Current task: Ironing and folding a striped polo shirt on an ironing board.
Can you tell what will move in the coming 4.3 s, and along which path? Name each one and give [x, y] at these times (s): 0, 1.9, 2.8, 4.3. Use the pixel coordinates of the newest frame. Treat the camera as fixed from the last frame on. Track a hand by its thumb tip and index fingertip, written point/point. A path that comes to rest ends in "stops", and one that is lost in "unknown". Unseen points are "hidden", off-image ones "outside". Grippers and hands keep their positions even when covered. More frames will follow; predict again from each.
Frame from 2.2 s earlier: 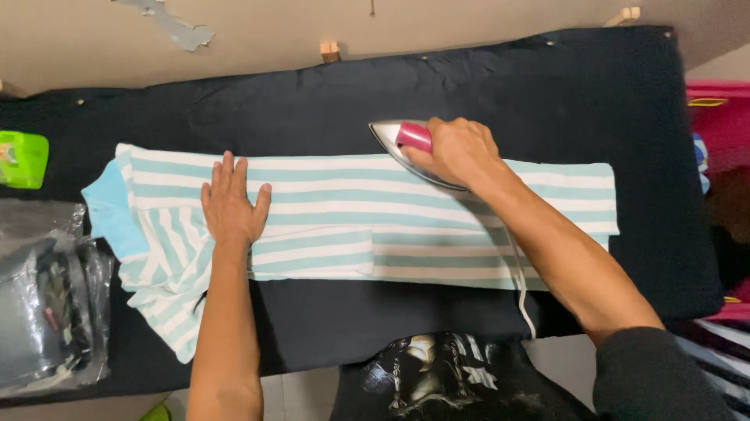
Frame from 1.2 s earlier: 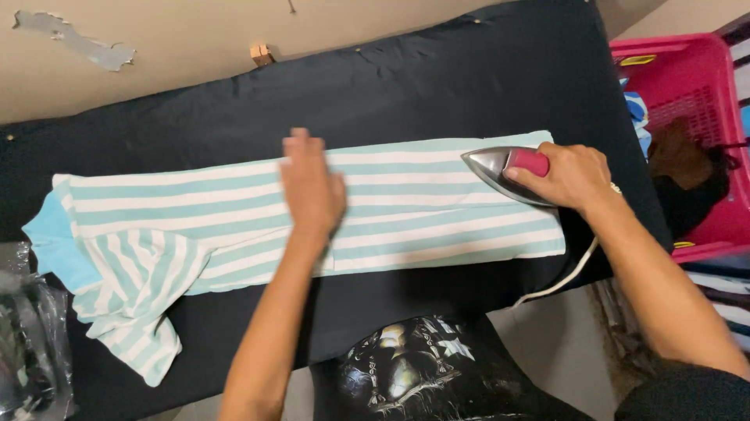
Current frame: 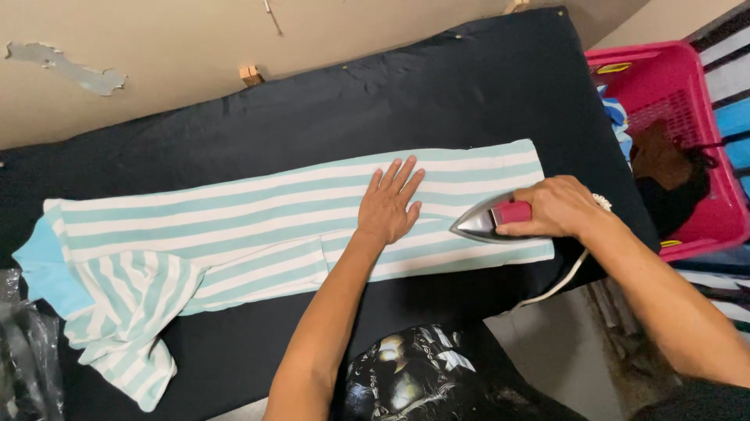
pink and silver iron: [502, 219] [553, 166] hidden hidden
teal and white striped polo shirt: [293, 232] [322, 219] [276, 231] [305, 230]
left hand: [419, 202]/[421, 168] [147, 367]/[119, 397] [186, 329]/[168, 316] [116, 229]/[106, 226]
right hand: [500, 225]/[522, 202] [591, 216]/[594, 207] [252, 274]/[272, 219] [275, 239]/[309, 204]

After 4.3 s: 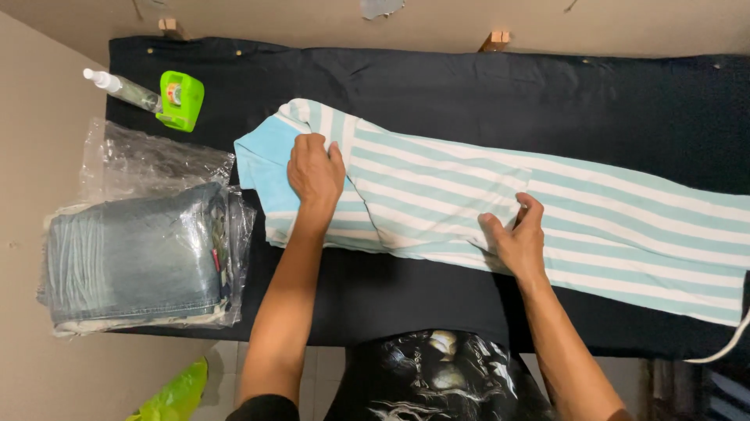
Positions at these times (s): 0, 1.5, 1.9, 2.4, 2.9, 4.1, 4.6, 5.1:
pink and silver iron: outside outside outside outside outside outside outside [713, 284]
left hand: [338, 148]/[326, 141] [349, 138]/[344, 133] [347, 136]/[342, 128] [346, 132]/[341, 135] [374, 156]/[369, 135] [406, 265]/[402, 260] outside/[664, 394] outside
right hand: [484, 218]/[523, 197] [490, 226]/[517, 207] [496, 222]/[514, 209] [507, 178]/[514, 182] [479, 229]/[495, 206] [561, 239]/[583, 226] unknown

